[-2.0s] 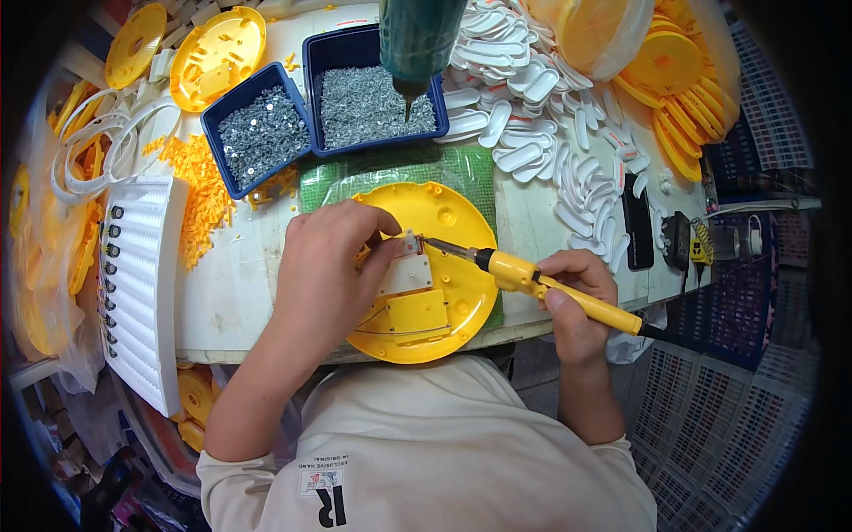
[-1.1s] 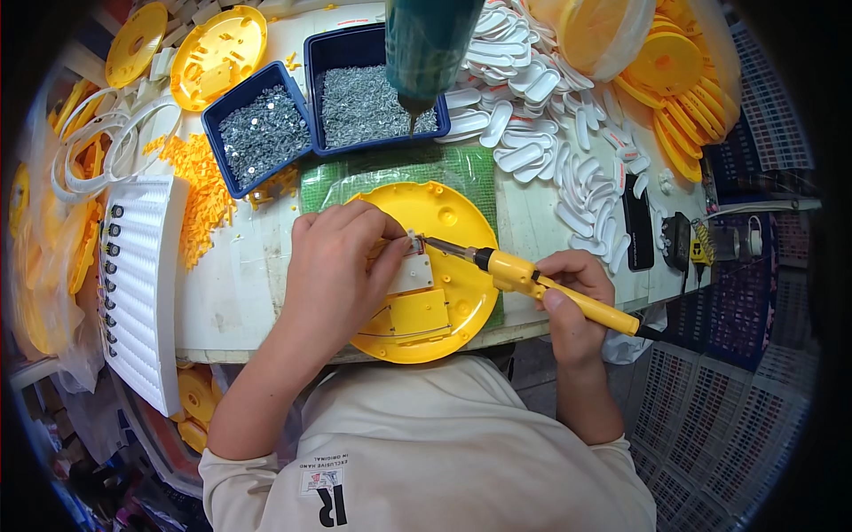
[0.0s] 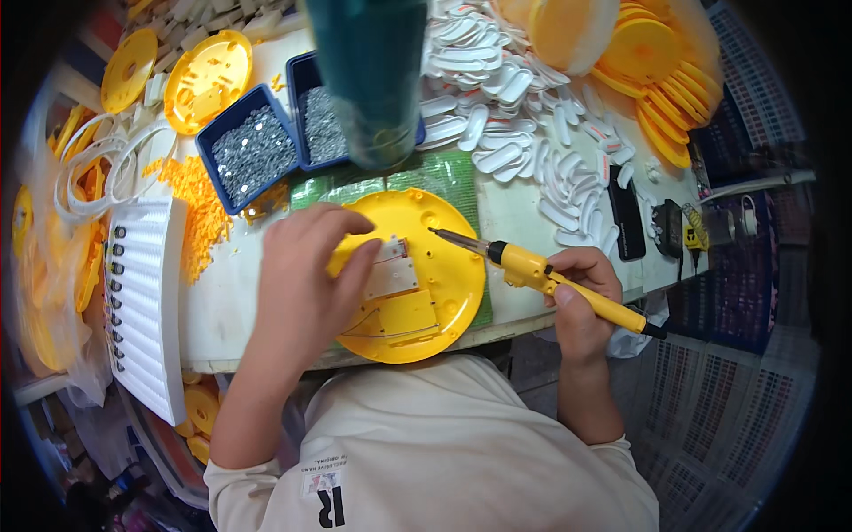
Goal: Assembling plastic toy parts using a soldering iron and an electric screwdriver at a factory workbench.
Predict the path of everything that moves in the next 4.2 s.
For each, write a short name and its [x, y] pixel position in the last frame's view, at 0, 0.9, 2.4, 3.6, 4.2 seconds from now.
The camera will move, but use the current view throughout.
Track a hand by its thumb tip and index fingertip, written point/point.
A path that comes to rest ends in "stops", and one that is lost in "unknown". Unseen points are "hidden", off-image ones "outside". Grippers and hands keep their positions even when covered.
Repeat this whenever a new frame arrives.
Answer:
yellow soldering iron: [543, 277] [716, 270] [696, 254] stops
white foam tray of speakers: [146, 306] [146, 306] [144, 295] [146, 276] [146, 276]
left hand: [373, 249]/[363, 244] [274, 405]/[259, 380] [180, 270]/[164, 244] [343, 283]/[345, 272] [348, 282]/[354, 274]
right hand: [560, 290]/[554, 259] [717, 280]/[714, 275] [350, 329]/[322, 306] [365, 290]/[347, 256] [378, 295]/[358, 275]

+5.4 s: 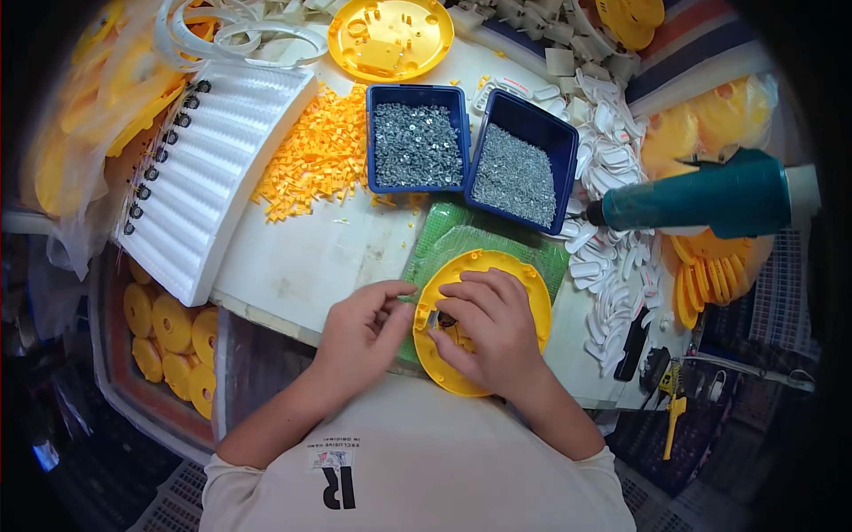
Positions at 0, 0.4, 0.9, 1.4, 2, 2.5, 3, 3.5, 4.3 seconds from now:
yellow round toy base with electronics: [482, 322] [483, 322] [483, 322] [482, 322] [471, 314] [480, 301] [492, 313] [480, 322] [471, 317]
left hand: [407, 314]/[413, 296] [422, 321]/[428, 299] [417, 316]/[419, 293] [415, 313]/[419, 279] [412, 316]/[439, 300] [434, 306]/[452, 293] [439, 309]/[455, 292] [407, 311]/[440, 301] [395, 303]/[419, 298]
right hand: [439, 336]/[444, 308] [437, 336]/[437, 300] [436, 336]/[438, 308] [432, 333]/[439, 299] [527, 285]/[530, 259] [563, 217]/[576, 198] [602, 273]/[608, 261] [523, 269]/[524, 256] [591, 257]/[601, 245]

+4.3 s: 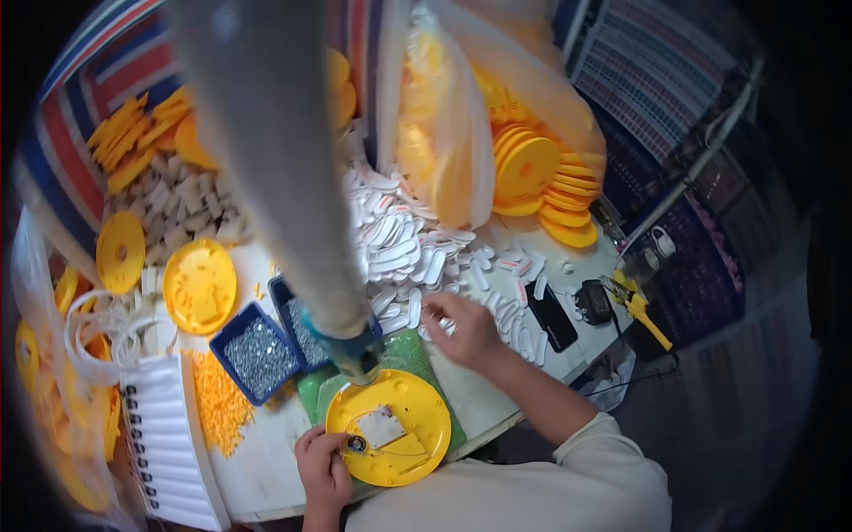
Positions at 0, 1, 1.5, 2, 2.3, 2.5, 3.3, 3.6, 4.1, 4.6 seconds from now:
yellow round cover with center hole: hidden [557, 149] [484, 373] [441, 405] [405, 373] [385, 375] [333, 440] [347, 453] [354, 460] [358, 473]
white plastic ring: hidden hidden [121, 395] [132, 345] [126, 296] [221, 361] [330, 437] [339, 444] [376, 481] [361, 477]
right hand: [429, 315]/[428, 300] [604, 151]/[610, 147] [534, 335]/[515, 327] [491, 364]/[475, 338] [456, 335]/[439, 321] [437, 340]/[420, 324] [407, 419]/[384, 391] [448, 379]/[407, 371] [397, 409]/[377, 376] [374, 421]/[357, 396]

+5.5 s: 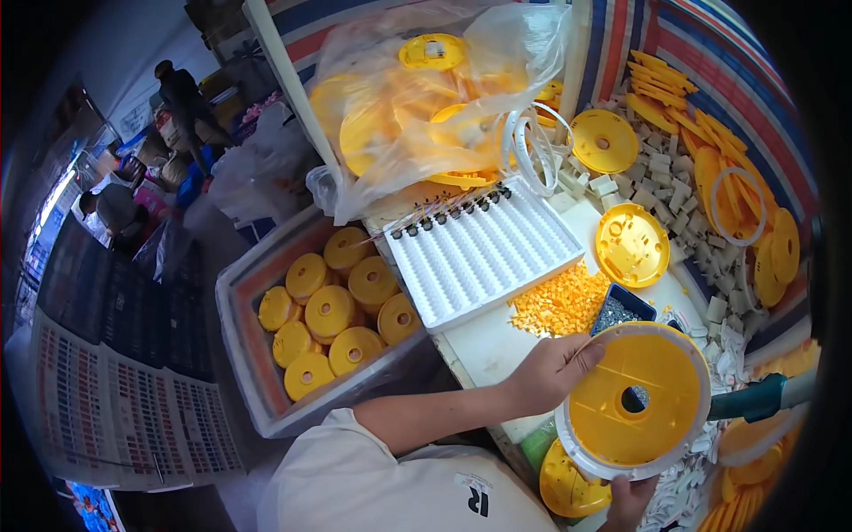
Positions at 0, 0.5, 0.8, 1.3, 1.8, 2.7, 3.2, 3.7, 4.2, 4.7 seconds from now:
yellow round toy base with electronics: [576, 479] [576, 479] [576, 479] [576, 479] [572, 471] [564, 461] [580, 464] [579, 468] [599, 470] [613, 460]
yellow round cover with center hole: [635, 398] [610, 447] [618, 444] [626, 416] [600, 452] [598, 471] [590, 467] [589, 467] [592, 488] [606, 481]
white plastic ring: [634, 402] [607, 450] [615, 448] [627, 415] [601, 455] hidden hidden hidden hidden hidden
left hand: [603, 358]/[604, 366] [617, 403]/[611, 399] [605, 399]/[603, 394] [597, 365]/[602, 372] [598, 381]/[605, 387] [561, 430]/[575, 416] [559, 431]/[577, 420] [559, 429]/[574, 420] [567, 471]/[594, 439] [592, 468]/[608, 422]
right hand: [621, 477]/[645, 446] [639, 482]/[646, 461] [644, 482]/[650, 459] [599, 488]/[629, 456] [651, 494]/[626, 456] [587, 485]/[610, 474] [580, 480]/[602, 466] [576, 482]/[596, 469] [631, 496]/[650, 477] [620, 505]/[642, 471]

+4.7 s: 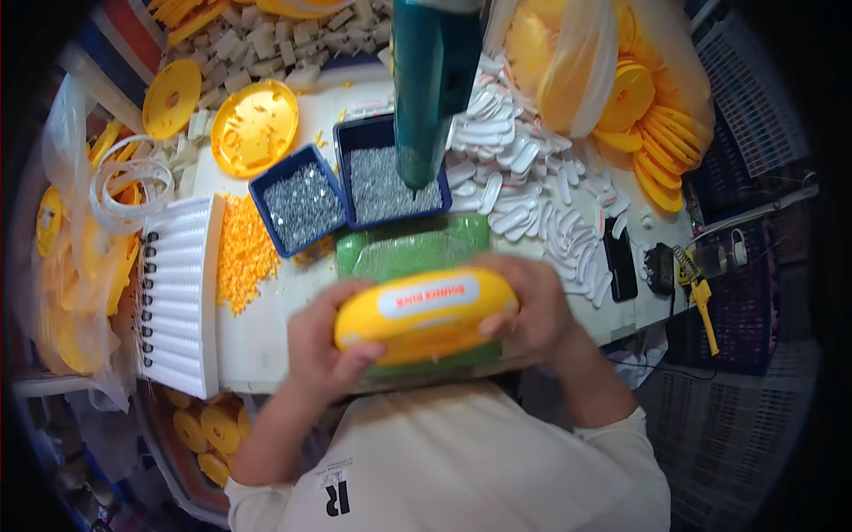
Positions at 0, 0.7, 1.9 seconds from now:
left hand: [389, 351]/[361, 289] [388, 355]/[390, 333] [397, 191]/[402, 178]
right hand: [472, 341]/[467, 269] [454, 241]/[450, 232] [501, 204]/[498, 193]

